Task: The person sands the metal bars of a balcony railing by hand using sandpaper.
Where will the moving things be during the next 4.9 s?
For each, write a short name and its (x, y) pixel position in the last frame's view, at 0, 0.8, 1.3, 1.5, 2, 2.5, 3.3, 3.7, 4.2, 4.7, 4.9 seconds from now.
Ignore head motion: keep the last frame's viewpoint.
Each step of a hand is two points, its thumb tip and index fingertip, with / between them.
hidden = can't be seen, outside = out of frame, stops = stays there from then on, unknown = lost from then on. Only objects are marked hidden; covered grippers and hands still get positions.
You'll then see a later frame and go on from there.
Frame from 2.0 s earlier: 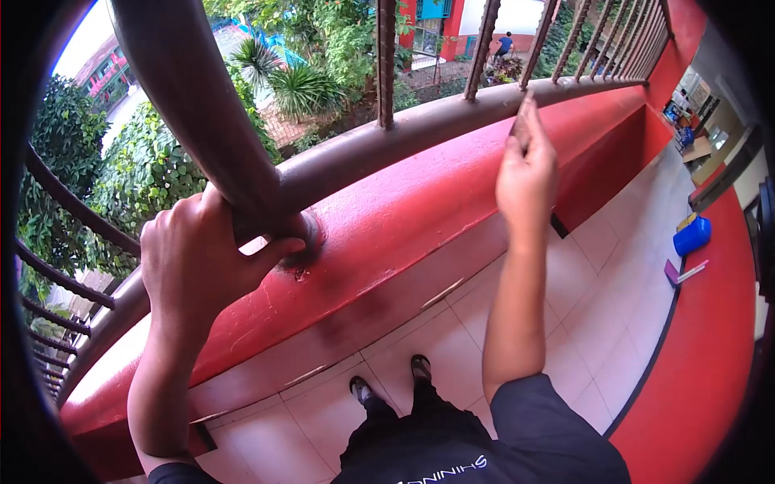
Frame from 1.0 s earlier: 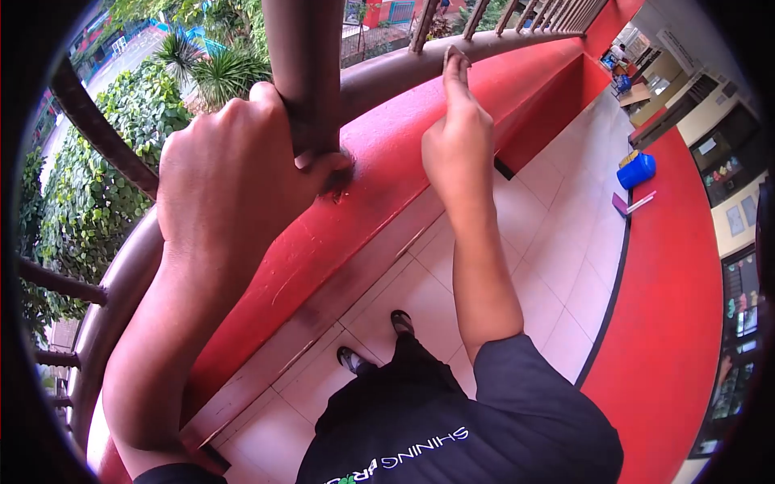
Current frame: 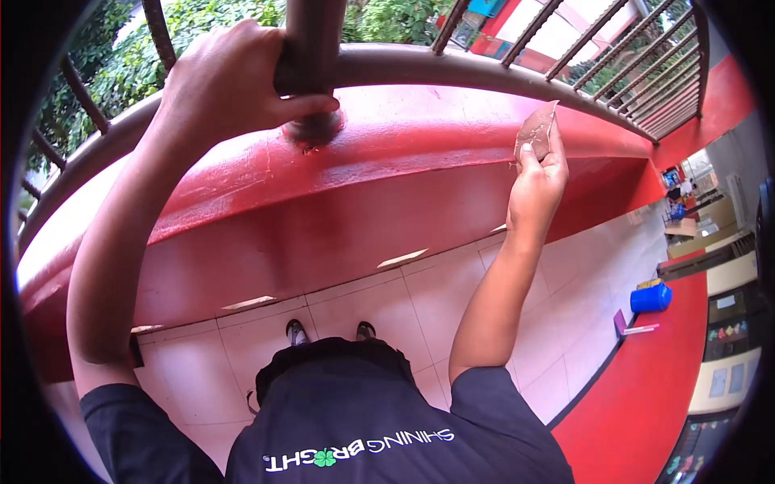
small piece of brown sandpaper with pale backing: (536, 131) (566, 120) (543, 116) (484, 111) (485, 99) (452, 95) (480, 94) (518, 98) (523, 101) (490, 96) (501, 95)
left hand: (314, 101)/(274, 71) (319, 101)/(296, 69) (322, 98)/(300, 63) (323, 100)/(298, 67) (326, 99)/(286, 66) (327, 103)/(283, 72) (322, 101)/(276, 76) (318, 99)/(281, 70) (319, 99)/(284, 68) stops
right hand: (525, 143)/(544, 112) (552, 138)/(578, 105) (549, 113)/(541, 99) (502, 110)/(487, 97) (493, 103)/(490, 91) (474, 93)/(457, 74) (551, 98)/(492, 65) (575, 110)/(527, 70) (586, 111)/(528, 78) (560, 100)/(496, 66) (565, 106)/(508, 63)

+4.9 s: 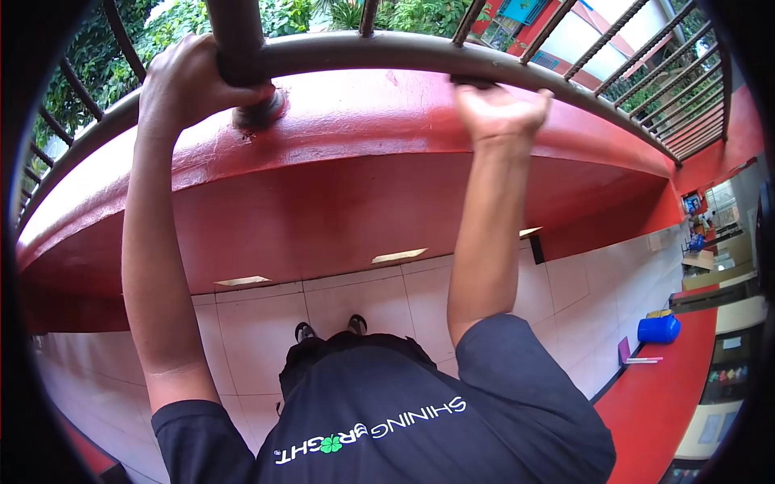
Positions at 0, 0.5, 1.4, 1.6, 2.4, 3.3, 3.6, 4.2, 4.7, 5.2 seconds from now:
small piece of brown sandpaper with pale backing: (472, 82) (443, 78) (368, 79) (350, 79) (324, 88) hidden hidden (310, 90) (345, 87) (317, 91)
left hand: (256, 86)/(234, 60) (258, 89)/(230, 62) (237, 107)/(230, 81) (225, 110)/(231, 82) (214, 89)/(224, 70) (364, 231)/(366, 223) (259, 115)/(262, 108) (213, 79)/(218, 69) (220, 78)/(222, 64) (231, 87)/(225, 68)
right hand: (548, 94)/(482, 47) (509, 82)/(439, 43) (423, 57)/(381, 42) (388, 55)/(371, 39) (336, 76)/(329, 57) (185, 270)/(193, 241) (94, 226)/(91, 194) (333, 89)/(325, 75) (359, 84)/(350, 69) (338, 91)/(339, 71)

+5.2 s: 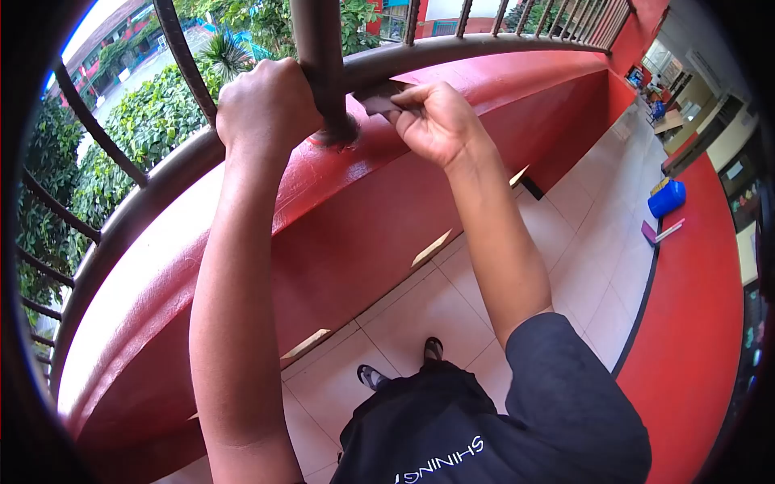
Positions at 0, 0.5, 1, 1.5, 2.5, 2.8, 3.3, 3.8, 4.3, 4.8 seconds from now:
small piece of brown sandpaper with pale backing: (380, 98) (548, 254) (501, 78) (410, 59) (363, 55) (364, 49) (366, 43) (387, 55) (411, 53) (432, 33)
left hand: (304, 111)/(287, 97) (299, 113)/(287, 101) (295, 103)/(291, 97) (297, 101)/(289, 98) (295, 106)/(291, 101) (295, 107)/(288, 102) (295, 105)/(291, 100) stops
right hand: (407, 90)/(388, 78) (554, 255)/(549, 244) (502, 88)/(499, 64) (431, 97)/(401, 56) (395, 93)/(354, 50) (392, 77)/(361, 43) (378, 63)/(364, 46) (398, 88)/(372, 51) (415, 87)/(403, 46) (440, 41)/(426, 27)

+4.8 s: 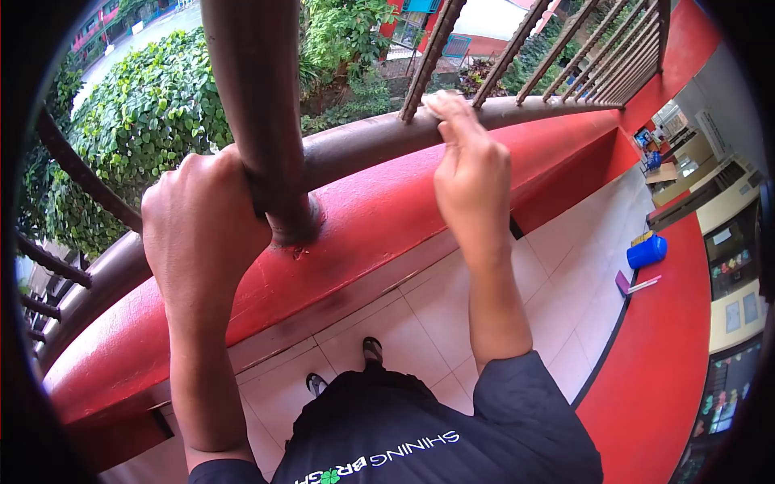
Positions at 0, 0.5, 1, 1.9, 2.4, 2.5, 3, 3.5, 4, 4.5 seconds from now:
small piece of brown sandpaper with pale backing: (442, 105) (450, 127) (527, 140) (454, 104) (451, 99) (488, 127) (457, 103) (457, 102) (470, 118) (578, 176)
right hand: (450, 120)/(437, 93) (461, 140)/(448, 113) (518, 137)/(522, 125) (471, 135)/(459, 105) (468, 121)/(454, 95) (509, 138)/(504, 116) (489, 139)/(455, 99) (486, 138)/(453, 97) (478, 170)/(470, 119) (579, 181)/(585, 170)

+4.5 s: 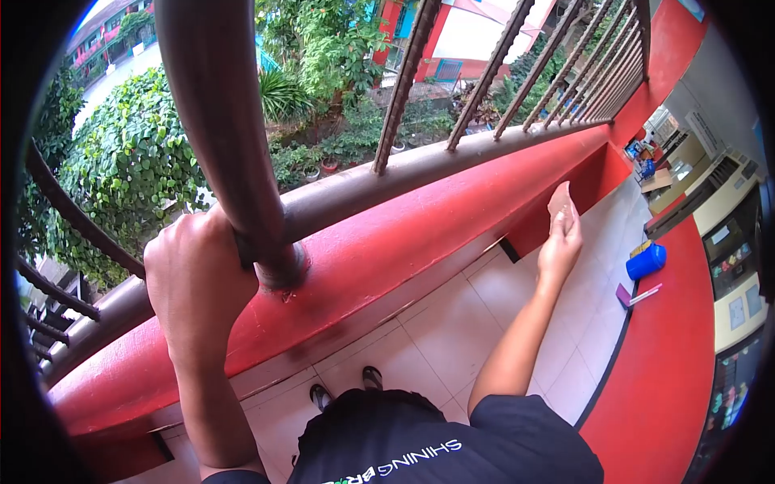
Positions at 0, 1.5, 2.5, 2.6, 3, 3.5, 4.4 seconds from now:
small piece of brown sandpaper with pale backing: (561, 203) (423, 139) (423, 132) (410, 140) hidden hidden hidden
right hand: (561, 208)/(568, 197) (424, 159)/(418, 155) (418, 153)/(415, 140) (407, 157)/(405, 151) (410, 142)/(419, 153) (427, 142)/(420, 158) (422, 160)/(396, 163)

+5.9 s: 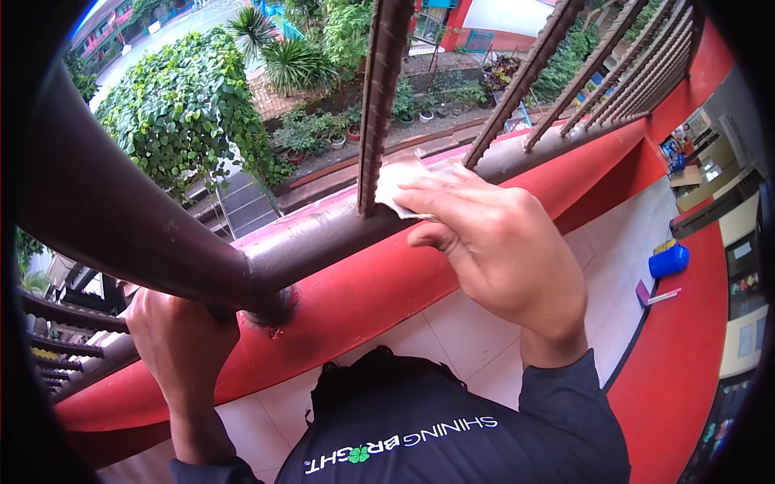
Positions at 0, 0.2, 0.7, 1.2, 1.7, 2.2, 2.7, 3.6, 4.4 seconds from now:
small piece of brown sandpaper with pale backing: (403, 185) (376, 189) (381, 186) (377, 185) (587, 218) (422, 167) (370, 168) (405, 195) (407, 183)
right hand: (404, 213)/(394, 193) (402, 210)/(386, 198) (421, 216)/(397, 201) (407, 225)/(382, 197) (636, 246)/(600, 210) (406, 208)/(390, 178) (417, 160)/(400, 133) (420, 219)/(414, 144) (414, 221)/(434, 133)

